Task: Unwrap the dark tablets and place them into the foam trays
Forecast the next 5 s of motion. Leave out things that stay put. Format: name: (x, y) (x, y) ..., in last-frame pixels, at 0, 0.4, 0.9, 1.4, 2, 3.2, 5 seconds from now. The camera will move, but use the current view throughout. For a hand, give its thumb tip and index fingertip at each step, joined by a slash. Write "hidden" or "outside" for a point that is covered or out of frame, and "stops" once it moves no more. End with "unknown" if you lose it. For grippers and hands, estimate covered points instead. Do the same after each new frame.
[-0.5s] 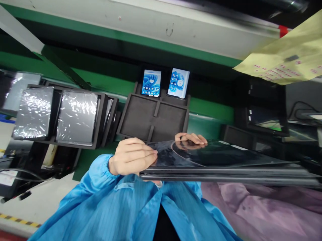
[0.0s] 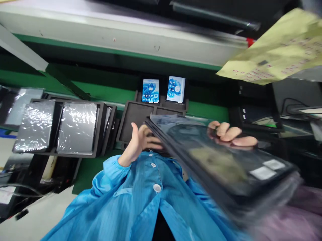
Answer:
dark tablet in clear film: (184, 141) (169, 134) (168, 132) (171, 135) (134, 127) (158, 130) hidden
dark tablet in clear film: (206, 151) (201, 141) (216, 137) (212, 136) (181, 134) (188, 135) hidden
black foam tray: (141, 117) (141, 117) (141, 117) (141, 117) (141, 117) (179, 134) hidden
grey tablet with blue wallpaper: (150, 91) (150, 91) (150, 91) (150, 91) (150, 91) (150, 91) (136, 121)
grey tablet with blue wallpaper: (176, 90) (176, 90) (176, 90) (176, 90) (176, 90) (176, 90) (168, 99)
black foam tray: (163, 96) (163, 96) (163, 96) (163, 96) (163, 96) (163, 96) (159, 126)
left hand: (141, 124)/(158, 126) (155, 124)/(155, 118) (149, 132)/(137, 107) (150, 132)/(140, 109) (131, 120)/(125, 110) (144, 129)/(143, 123) (130, 143)/(132, 143)

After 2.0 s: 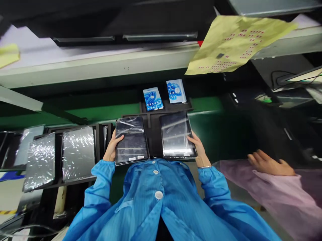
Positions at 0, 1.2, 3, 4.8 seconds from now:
dark tablet in clear film: (131, 140) (157, 137) hidden hidden
dark tablet in clear film: (177, 135) (187, 134) hidden hidden
black foam tray: (154, 136) (172, 137) hidden hidden
grey tablet with blue wallpaper: (153, 99) (153, 99) (134, 134) (133, 149)
grey tablet with blue wallpaper: (176, 91) (176, 91) (156, 111) hidden
black foam tray: (165, 102) (165, 102) (154, 133) (127, 136)
left hand: (126, 135)/(120, 126) (142, 139)/(140, 133) (132, 157)/(134, 156) (152, 151)/(130, 120)
right hand: (186, 136)/(184, 128) (205, 140)/(204, 138) (168, 145)/(166, 147) unknown

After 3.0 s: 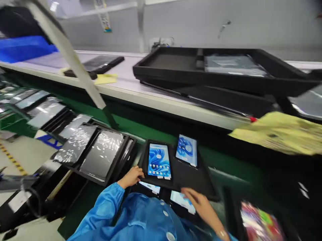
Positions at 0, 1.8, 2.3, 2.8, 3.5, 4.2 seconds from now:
grey tablet with blue wallpaper: (159, 161) (197, 186) (197, 186) hidden hidden (232, 193)
grey tablet with blue wallpaper: (187, 150) hidden hidden (212, 207) (218, 214) (222, 212)
black foam tray: (176, 171) (160, 161) stops
left hand: (141, 180)/(144, 181) (185, 192)/(173, 151) (187, 196)/(176, 153) (176, 176)/(177, 152) (187, 188)/(179, 152) (193, 207)/(189, 185)

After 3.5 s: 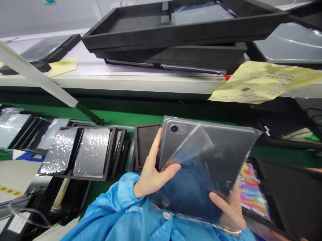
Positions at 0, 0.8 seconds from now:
left hand: (173, 161)/(160, 130) (181, 175)/(177, 157)
right hand: (207, 185)/(227, 166) (200, 179)/(205, 183)

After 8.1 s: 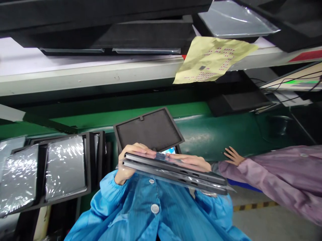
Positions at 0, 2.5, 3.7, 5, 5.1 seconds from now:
grey tablet with blue wallpaper: (175, 167) (150, 169) (188, 163) (168, 169) (166, 160)
grey tablet with blue wallpaper: (174, 178) (153, 186) (198, 184) (181, 221) (183, 214)
left hand: (139, 163)/(143, 153) (149, 184)/(148, 171) (147, 176)/(144, 158) (147, 145)/(159, 145) (154, 146)/(151, 136)
right hand: (197, 171)/(181, 162) (161, 172)/(153, 158) (200, 154)/(193, 156) (201, 179)/(178, 166) (217, 169)/(184, 159)

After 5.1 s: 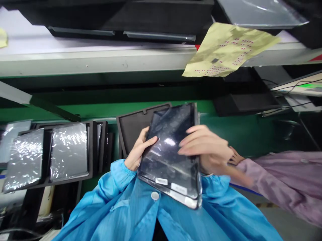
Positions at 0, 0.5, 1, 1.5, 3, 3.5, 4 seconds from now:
grey tablet with blue wallpaper: (169, 149) (153, 136) (156, 137) (161, 132) (177, 128) (180, 130) (174, 129)
grey tablet with blue wallpaper: (181, 198) (193, 134) (199, 133) (193, 126) hidden hidden hidden
left hand: (157, 135)/(154, 127) (134, 139)/(124, 123) (135, 140)/(125, 122) (144, 134)/(137, 118) (161, 181)/(160, 142) (162, 178)/(157, 149) (151, 174)/(148, 148)
right hand: (220, 158)/(188, 148) (188, 151)/(188, 130) (194, 150)/(192, 129) (193, 135)/(189, 125) unknown

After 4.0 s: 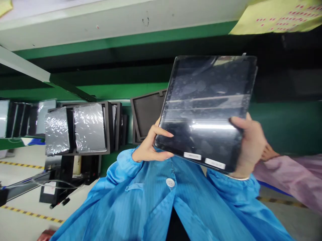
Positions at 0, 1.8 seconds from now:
grey tablet with blue wallpaper: (206, 112) (184, 120)
black foam tray: (148, 114) (198, 118)
left hand: (171, 162)/(167, 134) (171, 131)/(169, 128)
right hand: (231, 118)/(228, 106) (224, 127)/(224, 127)

